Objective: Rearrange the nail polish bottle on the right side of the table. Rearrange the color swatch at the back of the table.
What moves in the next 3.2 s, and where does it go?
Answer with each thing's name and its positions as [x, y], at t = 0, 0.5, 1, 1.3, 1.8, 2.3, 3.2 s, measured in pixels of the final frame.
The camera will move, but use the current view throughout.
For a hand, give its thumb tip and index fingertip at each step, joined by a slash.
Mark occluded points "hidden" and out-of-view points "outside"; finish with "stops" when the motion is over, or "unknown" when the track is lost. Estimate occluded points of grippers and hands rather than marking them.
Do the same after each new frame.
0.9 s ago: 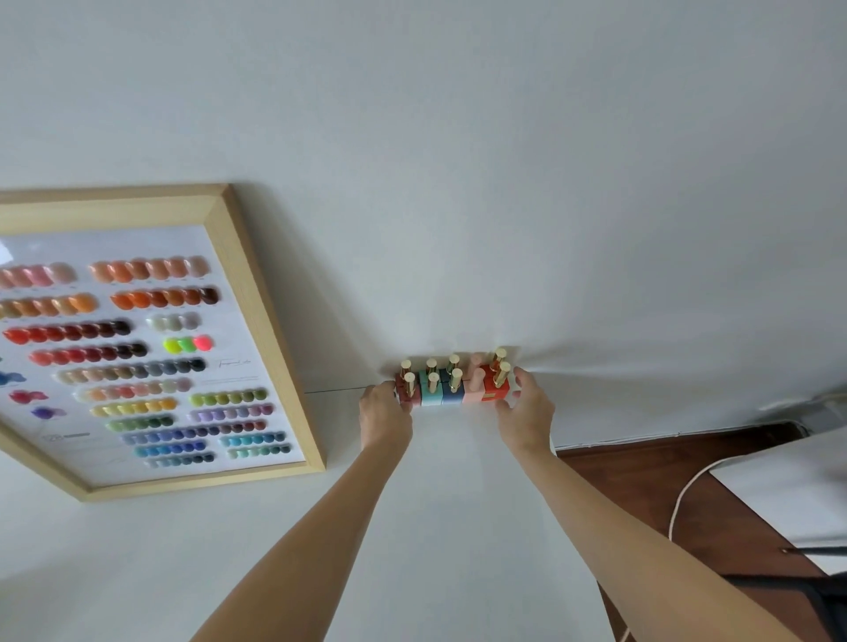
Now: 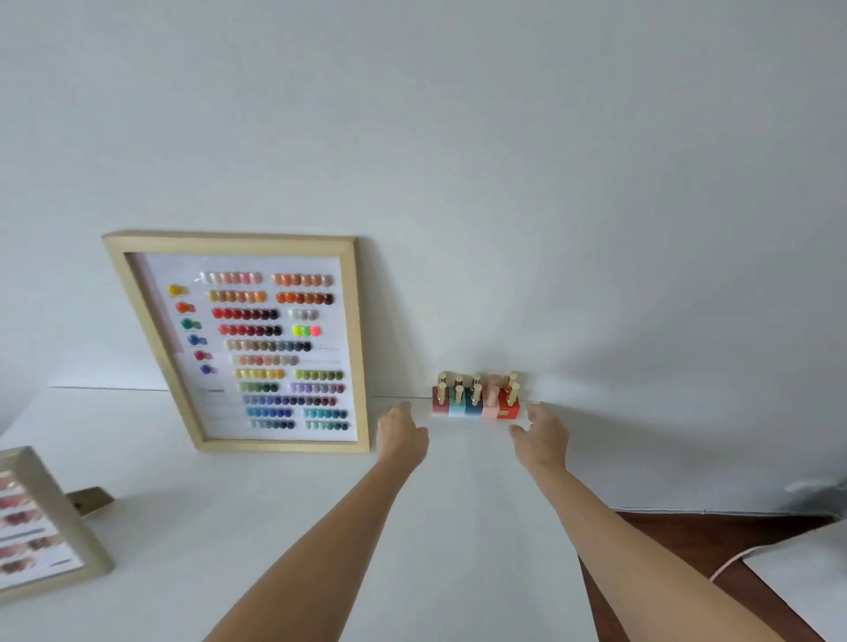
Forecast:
small gray-framed color swatch: [33, 527] [33, 527] [33, 527] [33, 527] [16, 519] [43, 500] [142, 381]
left hand: [416, 430]/[408, 412] [243, 517]/[222, 488] outside outside outside outside outside
right hand: [516, 427]/[523, 409] [394, 464]/[393, 443] [139, 536]/[145, 513] [48, 572]/[59, 530] [11, 528]/[0, 460] [63, 495]/[27, 433] [145, 386]/[126, 329]

